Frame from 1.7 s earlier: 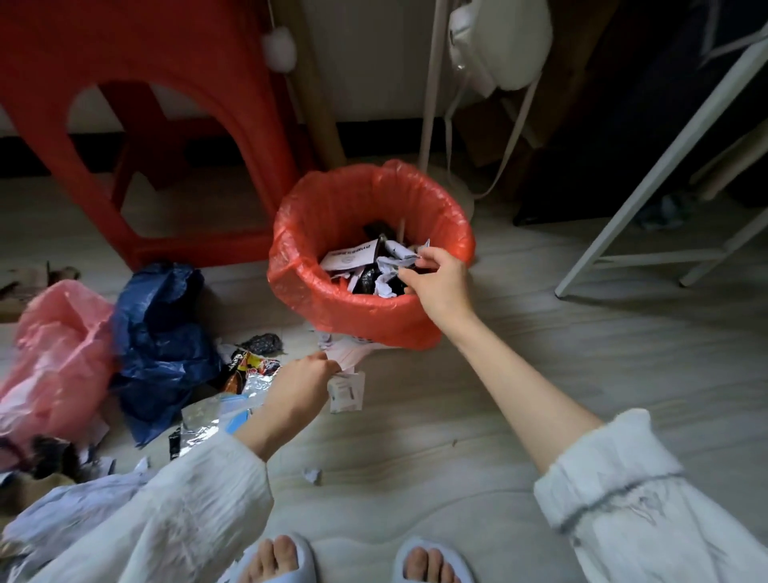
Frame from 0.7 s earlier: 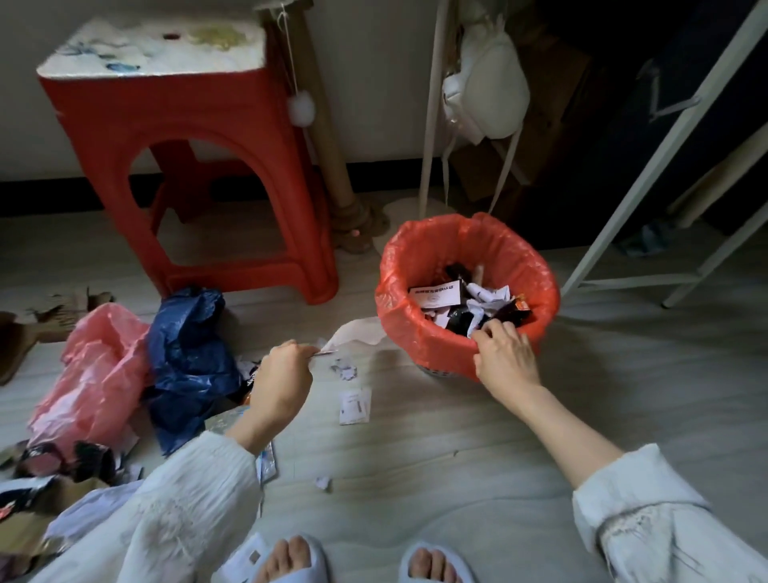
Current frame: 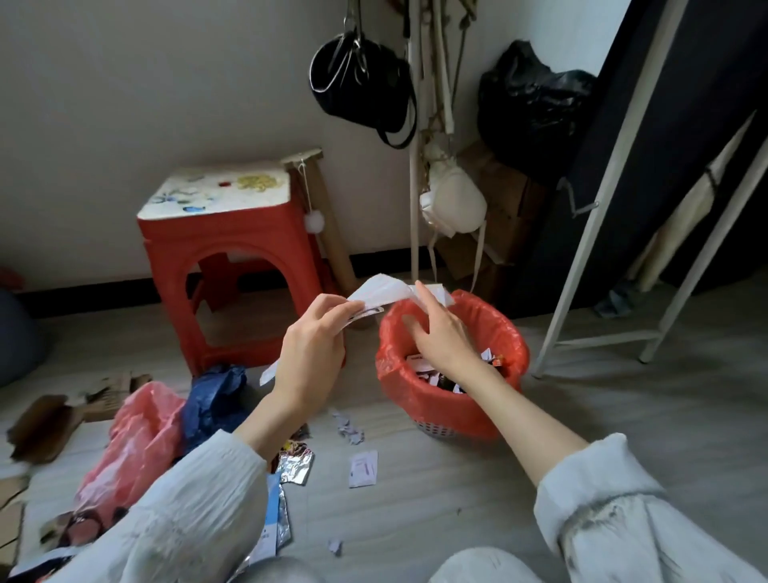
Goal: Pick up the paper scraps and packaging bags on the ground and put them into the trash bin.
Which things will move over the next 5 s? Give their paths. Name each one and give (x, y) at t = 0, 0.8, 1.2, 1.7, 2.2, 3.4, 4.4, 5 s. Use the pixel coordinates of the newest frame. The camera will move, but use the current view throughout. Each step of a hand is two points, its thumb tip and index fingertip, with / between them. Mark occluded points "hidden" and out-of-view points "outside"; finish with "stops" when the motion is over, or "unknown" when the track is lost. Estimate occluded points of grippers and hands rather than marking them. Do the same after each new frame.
white plastic packaging bag: (382, 293) (435, 285) (446, 352) stops
small white paper label: (362, 469) (362, 469) (362, 469) (362, 469) (362, 469) (356, 470) (354, 465) (432, 335)
twisted paper scrap: (347, 428) (347, 428) (347, 428) (347, 428) (347, 428) (347, 428) (305, 477) (375, 354)
orange and silver snack wrapper: (294, 462) (294, 462) (294, 462) (294, 462) (294, 462) (294, 462) (293, 451) (365, 387)
left hand: (336, 323)/(359, 303) (417, 337)/(442, 310) (408, 385)/(407, 376) (412, 382)/(412, 371) (389, 391)/(396, 366) (318, 522)/(316, 534) (298, 486)/(305, 469) (365, 352)/(376, 338)
right hand: (408, 311)/(415, 280) (467, 303)/(477, 311) (464, 370)/(447, 373) (428, 392)/(429, 396) (443, 358)/(426, 353) (359, 478)/(356, 467) (363, 471)/(353, 461) (426, 341)/(429, 328)

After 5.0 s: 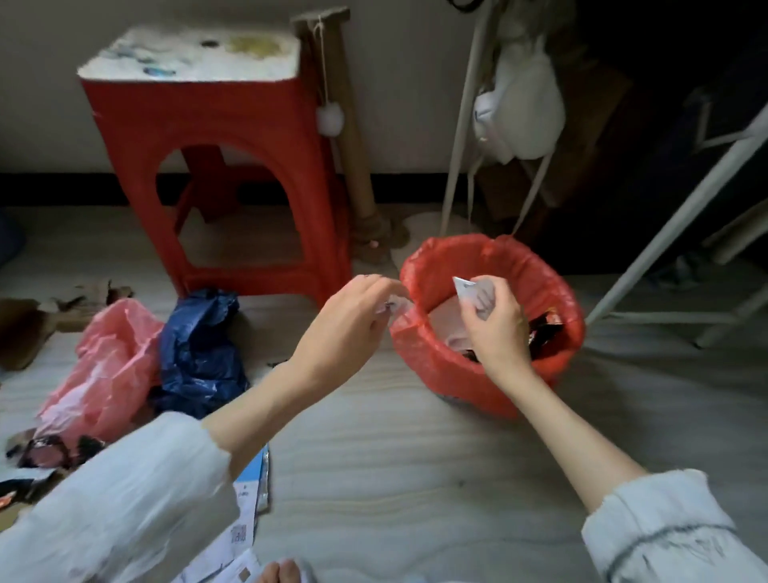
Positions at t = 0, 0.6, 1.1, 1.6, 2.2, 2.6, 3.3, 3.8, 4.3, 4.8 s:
small white paper label: (474, 293) (516, 291) hidden hidden hidden hidden hidden hidden hidden hidden
twisted paper scrap: (394, 308) (471, 268) hidden hidden hidden hidden hidden hidden hidden hidden
orange and silver snack wrapper: (377, 334) (484, 269) (458, 310) stops
small black wrapper with paper scrap: (285, 367) (285, 367) (285, 367) (285, 367) (277, 374) (294, 399) (483, 289) (517, 300) hidden hidden
silver foil pouch: (263, 483) (263, 483) (263, 483) (263, 483) (234, 464) (243, 437) (381, 318) (495, 309) (479, 333) (479, 333)
left hand: (382, 308)/(400, 291) (480, 271)/(479, 254) (429, 309)/(432, 298) (266, 410)/(275, 391) (254, 480)/(247, 424) (233, 449)/(232, 427) (352, 287)/(353, 287) (482, 299)/(490, 287) (411, 300)/(425, 297) (246, 447)/(262, 426)
right hand: (464, 300)/(471, 283) (509, 303)/(518, 271) (481, 313)/(471, 291) (339, 366)/(333, 360) (284, 396)/(284, 384) (303, 396)/(296, 396) (490, 292)/(478, 304) (529, 311)/(522, 287) (509, 288)/(495, 274) (311, 440)/(303, 415)

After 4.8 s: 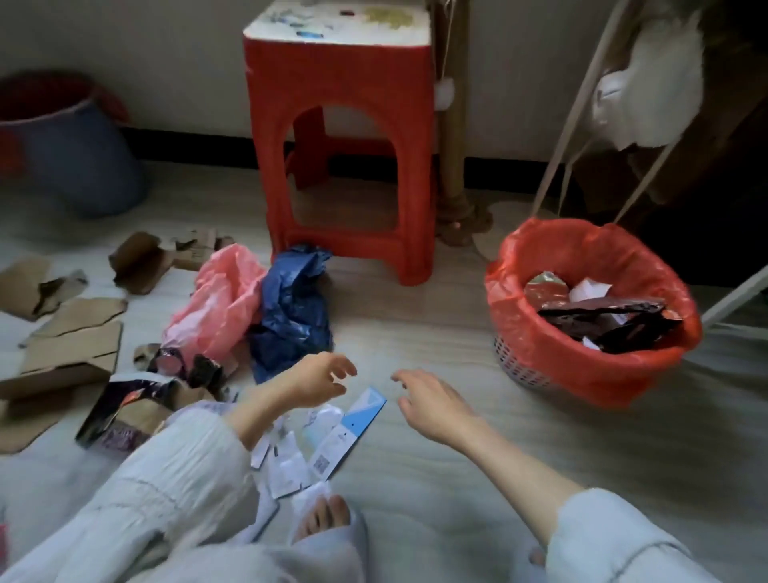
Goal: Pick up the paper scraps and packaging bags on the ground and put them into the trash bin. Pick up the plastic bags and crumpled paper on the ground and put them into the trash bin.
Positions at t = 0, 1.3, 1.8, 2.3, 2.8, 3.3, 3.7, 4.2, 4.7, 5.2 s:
blue and white paper tag: (346, 433) (343, 452) (376, 387) (553, 278) (588, 310) (571, 320) stops
torn white paper pieces: (319, 427) (328, 425) (352, 353) (520, 231) (547, 288) stops
left hand: (343, 387)/(355, 372) (306, 439)/(310, 422) (341, 354)/(340, 351) (511, 230)/(512, 225) (564, 310)/(547, 310) (556, 313)/(532, 325) (568, 316)/(545, 312) (517, 280)/(515, 278) (274, 318)/(282, 321) (241, 437)/(249, 424)
right hand: (401, 391)/(392, 369) (358, 442)/(360, 412) (403, 378)/(404, 383) (607, 272)/(598, 268) (599, 328)/(599, 329) (556, 358)/(541, 343) (564, 341)/(550, 334) (556, 303)/(541, 293) (336, 329)/(334, 298) (273, 397)/(270, 374)

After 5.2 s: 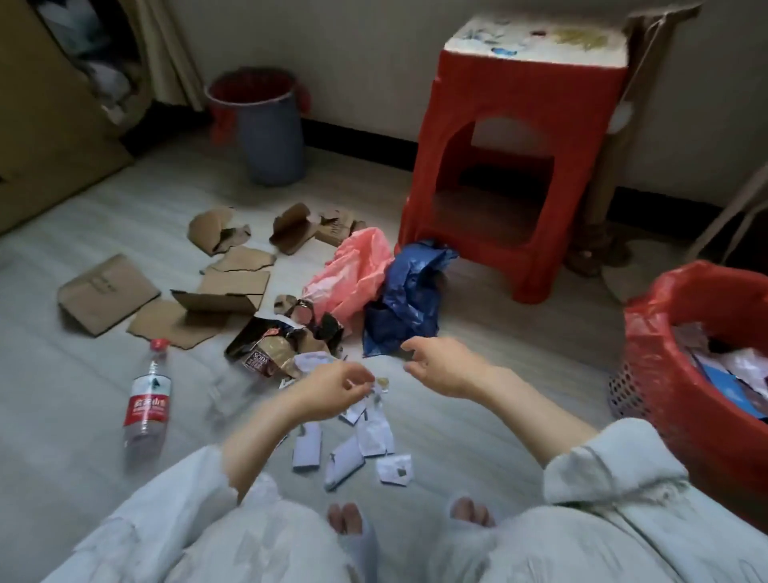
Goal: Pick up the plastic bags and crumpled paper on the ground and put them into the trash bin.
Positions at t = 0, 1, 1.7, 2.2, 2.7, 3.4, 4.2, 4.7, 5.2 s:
trash bin with red liner: (702, 379) (702, 379) (702, 379) (702, 379) (702, 379) (702, 379) (603, 338) (532, 303) (546, 308)
white card scraps: (322, 452) (318, 447) (341, 455) (362, 450) (496, 362) (707, 348) (504, 294) stops
white printed paper scraps: (383, 448) (385, 446) (388, 466) (392, 463) (580, 349) outside (545, 310) stops
left hand: (371, 384)/(375, 377) (342, 471)/(342, 455) (338, 476)/(345, 450) (362, 459)/(357, 429) (511, 378)/(509, 336) (731, 372)/(751, 325) (558, 388)/(574, 378) (492, 353)/(511, 329) (381, 307)/(392, 294)
right hand: (405, 360)/(401, 341) (400, 487)/(387, 438) (426, 499)/(408, 472) (409, 452)/(407, 443) (587, 367)/(585, 367) outside (643, 397)/(630, 377) (557, 358)/(554, 323) (439, 330)/(434, 293)

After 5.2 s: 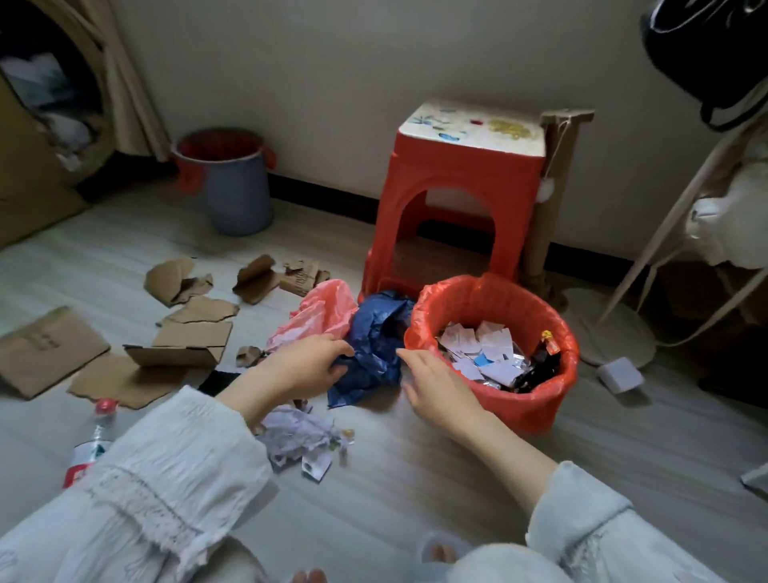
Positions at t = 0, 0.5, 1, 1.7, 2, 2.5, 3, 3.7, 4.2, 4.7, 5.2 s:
dark blue plastic bag: (374, 343) (373, 333) (366, 369) (415, 327) (411, 310) (400, 275) (423, 270) (410, 332) (415, 333) (425, 319) (483, 308)
left hand: (348, 360)/(359, 347) (327, 357)/(337, 348) (345, 380)/(331, 343) (385, 297)/(399, 279) (387, 276)/(390, 260) (412, 283)/(419, 255) (441, 304)/(406, 216) (412, 328)/(408, 318) (426, 308)/(408, 275) (398, 303)/(415, 292) (433, 323)/(430, 297)
right hand: (403, 380)/(398, 345) (360, 361)/(358, 311) (380, 349)/(373, 343) (424, 329)/(427, 255) (440, 284)/(424, 240) (475, 242)/(408, 276) (444, 317)/(424, 296) (404, 352)/(407, 261) (421, 335)/(415, 307) (421, 349)/(434, 276) (516, 328)/(498, 293)

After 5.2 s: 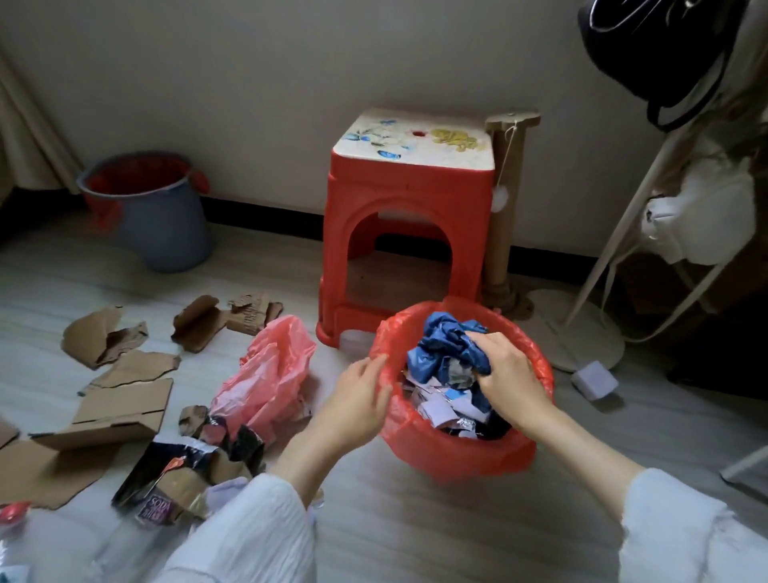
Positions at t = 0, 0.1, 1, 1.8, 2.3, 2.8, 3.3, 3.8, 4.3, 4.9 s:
dark blue plastic bag: (448, 346) (453, 356) (432, 387) (444, 387) stops
small white box: (594, 380) (594, 380) (594, 380) (594, 380) (597, 379) (587, 376) (575, 385) (578, 443) (527, 383) (429, 405)
left hand: (392, 380)/(386, 345) (404, 396)/(397, 357) (408, 403)/(407, 401) (598, 440)/(591, 427) (547, 477)/(555, 450) (535, 529)/(544, 498) (533, 537)/(542, 501) (535, 538)/(538, 509) (447, 483)/(461, 439) (389, 480)/(398, 430)
right hand: (485, 370)/(461, 331) (483, 378)/(461, 336) (415, 414)/(424, 377) (608, 422)/(599, 395) (599, 402)/(609, 376) (577, 392)/(584, 373) (568, 394)/(587, 383) (578, 447)/(595, 432) (531, 410)/(544, 382) (442, 408)/(441, 410)

